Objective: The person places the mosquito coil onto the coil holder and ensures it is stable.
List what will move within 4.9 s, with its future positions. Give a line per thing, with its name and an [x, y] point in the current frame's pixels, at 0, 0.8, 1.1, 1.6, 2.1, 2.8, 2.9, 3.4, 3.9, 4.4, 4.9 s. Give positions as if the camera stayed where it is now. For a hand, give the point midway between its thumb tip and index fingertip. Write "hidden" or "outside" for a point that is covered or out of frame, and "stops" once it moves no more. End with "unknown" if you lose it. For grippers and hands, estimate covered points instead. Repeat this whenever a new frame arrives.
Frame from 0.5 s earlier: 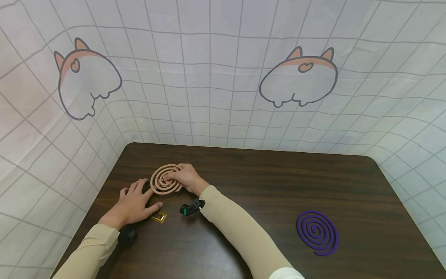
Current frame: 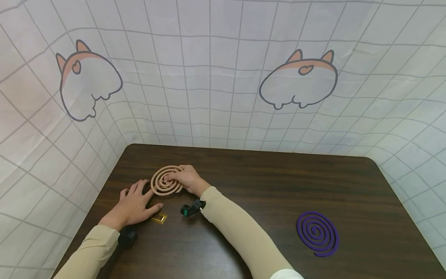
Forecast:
right hand: [169, 174] [169, 174] [169, 174] [169, 174] [170, 175] [177, 173] [178, 172] [187, 164] [198, 162] [214, 160] [229, 162]

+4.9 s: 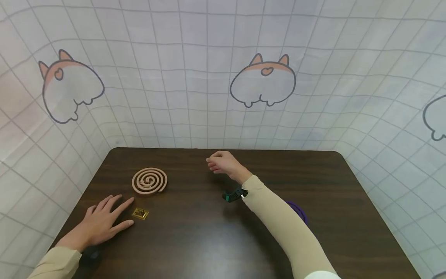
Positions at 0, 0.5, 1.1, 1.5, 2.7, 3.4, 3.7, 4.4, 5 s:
purple spiral mosquito coil: [298, 213] [298, 213] [298, 213] [298, 213] [298, 213] [298, 213] [289, 219] stops
left hand: [138, 207] [140, 215] [139, 221] [140, 223] [142, 227] stops
right hand: [208, 159] [227, 163] [248, 169] [265, 177] [296, 193] [292, 206] [290, 207] stops

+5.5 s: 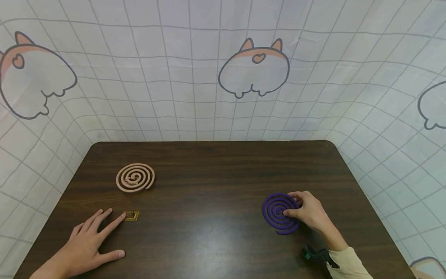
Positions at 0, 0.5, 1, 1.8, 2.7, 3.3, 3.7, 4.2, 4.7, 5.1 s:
purple spiral mosquito coil: [282, 213] [282, 213] [281, 213] [280, 214] [280, 214] [278, 212] [273, 211] [261, 209] [251, 209] [241, 208]
right hand: [283, 202] [282, 201] [281, 201] [281, 200] [277, 205] [274, 202] [269, 201] [257, 199] [247, 199] [238, 198]

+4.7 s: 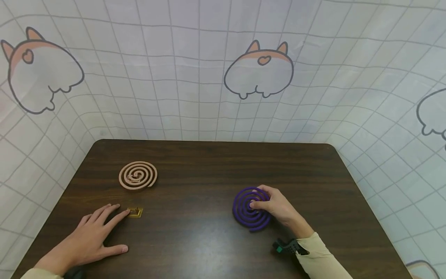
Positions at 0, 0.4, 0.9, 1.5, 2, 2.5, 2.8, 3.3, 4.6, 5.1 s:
purple spiral mosquito coil: [252, 208] [243, 207] [233, 206] [221, 205] [210, 204] [200, 206] [193, 206] [184, 206] [165, 206] [158, 205]
right hand: [249, 199] [240, 198] [231, 197] [219, 195] [210, 194] [199, 195] [193, 195] [184, 196] [167, 196] [160, 195]

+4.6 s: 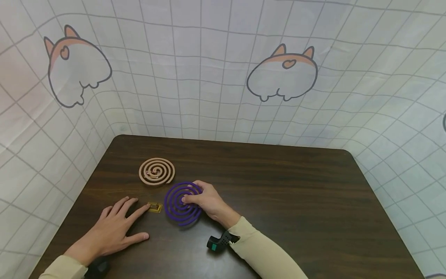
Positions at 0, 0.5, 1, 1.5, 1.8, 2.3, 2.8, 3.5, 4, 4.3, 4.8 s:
purple spiral mosquito coil: [183, 203] [176, 202] [170, 202] [164, 205] [161, 205] stops
right hand: [185, 194] [179, 192] [173, 193] [167, 196] [164, 196] stops

